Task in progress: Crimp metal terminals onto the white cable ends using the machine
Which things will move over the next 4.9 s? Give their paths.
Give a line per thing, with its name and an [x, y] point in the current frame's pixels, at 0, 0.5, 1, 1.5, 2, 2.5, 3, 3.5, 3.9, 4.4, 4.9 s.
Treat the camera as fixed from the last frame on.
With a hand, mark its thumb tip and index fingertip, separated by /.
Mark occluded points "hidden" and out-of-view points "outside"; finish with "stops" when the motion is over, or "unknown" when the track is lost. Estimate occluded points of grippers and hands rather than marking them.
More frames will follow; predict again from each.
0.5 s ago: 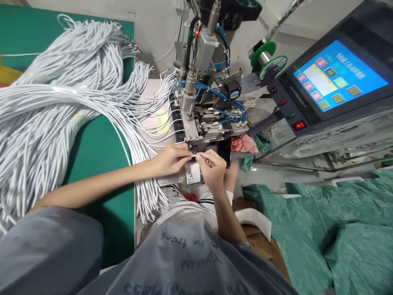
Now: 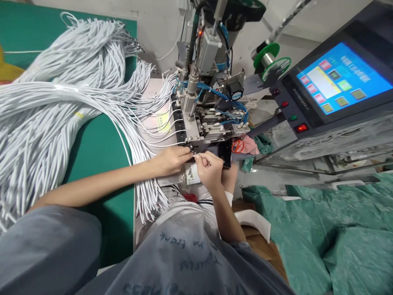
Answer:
white cable: [151, 150] [153, 152] [158, 147] [157, 146] [157, 146] [155, 147] [152, 141] [163, 136] stops
white cable: hidden hidden hidden hidden hidden hidden [152, 176] [153, 149] stops
left hand: [187, 158]/[190, 160] [191, 158]/[193, 159] [190, 155]/[192, 154] [184, 156]/[193, 153] [184, 156]/[193, 153] [178, 157]/[177, 159] [177, 146]/[176, 149] [193, 157]/[199, 151] [191, 153]/[195, 155] [188, 153]/[193, 156] [184, 153]/[188, 156]
right hand: [197, 156]/[197, 165] [199, 154]/[197, 158] [198, 151]/[197, 154] [198, 150]/[197, 154] [197, 151]/[197, 153] [199, 148]/[200, 154] [156, 183]/[152, 178] [196, 158]/[197, 150] [196, 152]/[196, 150] [195, 154]/[193, 156] [195, 153]/[193, 159]

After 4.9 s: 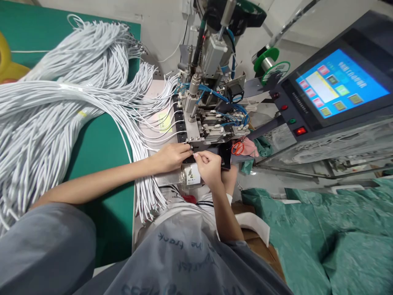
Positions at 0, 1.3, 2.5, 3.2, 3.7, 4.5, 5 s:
white cable: [154, 149] [155, 152] [154, 150] [151, 145] [165, 142] stops
white cable: hidden hidden hidden [149, 172] [158, 148] [155, 144] [155, 144]
left hand: [185, 153]/[189, 157] [183, 157]/[193, 153] [178, 158]/[177, 160] [185, 151]/[183, 155] [196, 164]/[200, 158] [191, 155]/[196, 159] [192, 158]/[196, 162]
right hand: [196, 154]/[194, 159] [198, 153]/[197, 155] [198, 150]/[199, 155] [148, 171]/[148, 177] [189, 164]/[185, 165] [198, 154]/[197, 152] [195, 155]/[192, 158]

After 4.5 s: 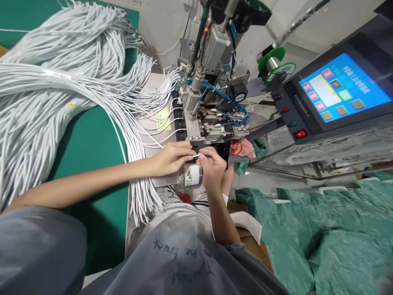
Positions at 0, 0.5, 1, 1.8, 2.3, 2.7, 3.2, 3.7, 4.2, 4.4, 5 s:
white cable: [154, 142] [154, 142] [154, 143] [153, 143] [154, 143] [155, 147] [159, 147] [161, 147] [161, 147] [161, 148] [156, 148]
left hand: [193, 155]/[197, 159] [193, 158]/[197, 162] [193, 160]/[194, 165] [187, 154]/[191, 156] [190, 158]/[194, 158] [184, 157]/[195, 153] [183, 156]/[193, 153] [184, 156]/[190, 155] [185, 156]/[189, 155] [182, 155]/[188, 153] [180, 155]/[179, 155]
right hand: [200, 154]/[198, 152] [196, 155]/[193, 158] [198, 157]/[194, 158] [199, 156]/[200, 166] [198, 153]/[195, 159] [198, 154]/[197, 157] [198, 153]/[198, 156] [199, 152]/[198, 157] [197, 150]/[198, 157] [197, 150]/[199, 157] [201, 148]/[201, 155]

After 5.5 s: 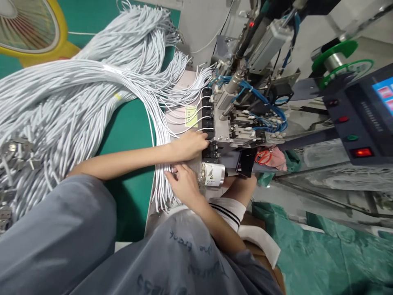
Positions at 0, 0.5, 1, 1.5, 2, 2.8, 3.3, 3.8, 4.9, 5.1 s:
white cable: [175, 136] [188, 137] stops
white cable: [170, 170] [175, 151] [179, 141] [179, 142] [179, 142] [181, 138] [182, 139] [183, 139] [180, 136] [178, 133]
left hand: [203, 144]/[202, 145] [226, 176]/[229, 172] [222, 156]/[221, 161] [223, 158]/[223, 162] [221, 159]/[220, 163] [213, 156]/[219, 157] [206, 156]/[216, 155] [209, 157]/[216, 154] [201, 149]/[201, 150] [199, 145]/[203, 144]

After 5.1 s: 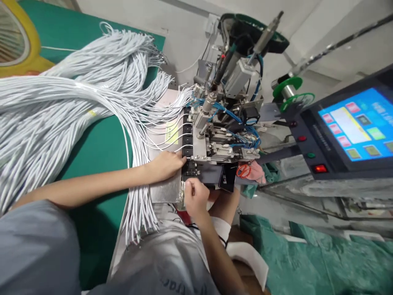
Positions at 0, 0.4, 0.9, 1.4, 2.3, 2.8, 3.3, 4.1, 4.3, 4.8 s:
white cable: [155, 150] [165, 163] [165, 163] [165, 163] [165, 163] [165, 163] [165, 163] hidden hidden hidden
bunch of crimped white cables: [175, 106] [175, 106] [175, 103] [163, 97] [160, 92] [159, 98] stops
few white cables with metal connectors: hidden hidden hidden hidden hidden [167, 78] [182, 72] [169, 147] [171, 147] [178, 157]
left hand: [177, 162]/[181, 160] [174, 141]/[175, 143] [189, 104]/[182, 92] [175, 91]/[173, 85] [174, 104]/[173, 98] [177, 80]/[171, 82] [199, 61]/[188, 66] [188, 165]/[179, 166] [190, 160]/[183, 165] [195, 163]/[190, 169]
right hand: [192, 182]/[189, 187] [189, 181]/[186, 187] [191, 178]/[188, 182] [190, 179]/[187, 184] [190, 183]/[186, 187] [191, 184]/[186, 188] [191, 185]/[187, 189] [190, 183]/[188, 185] [194, 182]/[190, 187] [225, 174]/[214, 178]

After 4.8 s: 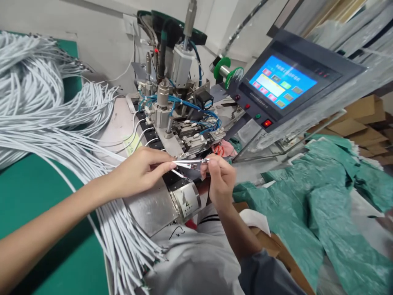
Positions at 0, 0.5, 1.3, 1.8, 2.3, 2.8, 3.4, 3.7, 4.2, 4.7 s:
few white cables with metal connectors: [154, 166] [158, 173] [157, 174] [157, 174] [157, 172] [155, 169] stops
left hand: [177, 164]/[173, 173] [185, 173]/[184, 179] [183, 174]/[184, 178] [181, 172]/[182, 176] [180, 169]/[181, 172] [177, 164]/[183, 169] [178, 165]/[183, 169] [178, 165]/[183, 168] [178, 165]/[183, 168] [176, 162]/[181, 169]
right hand: [211, 159]/[203, 169] [203, 165]/[202, 182] [201, 169]/[194, 178] [199, 167]/[196, 179] [191, 169]/[192, 185] [191, 169]/[188, 176] [192, 167]/[190, 174] [192, 166]/[191, 178] [190, 165]/[191, 181] [187, 162]/[190, 176]

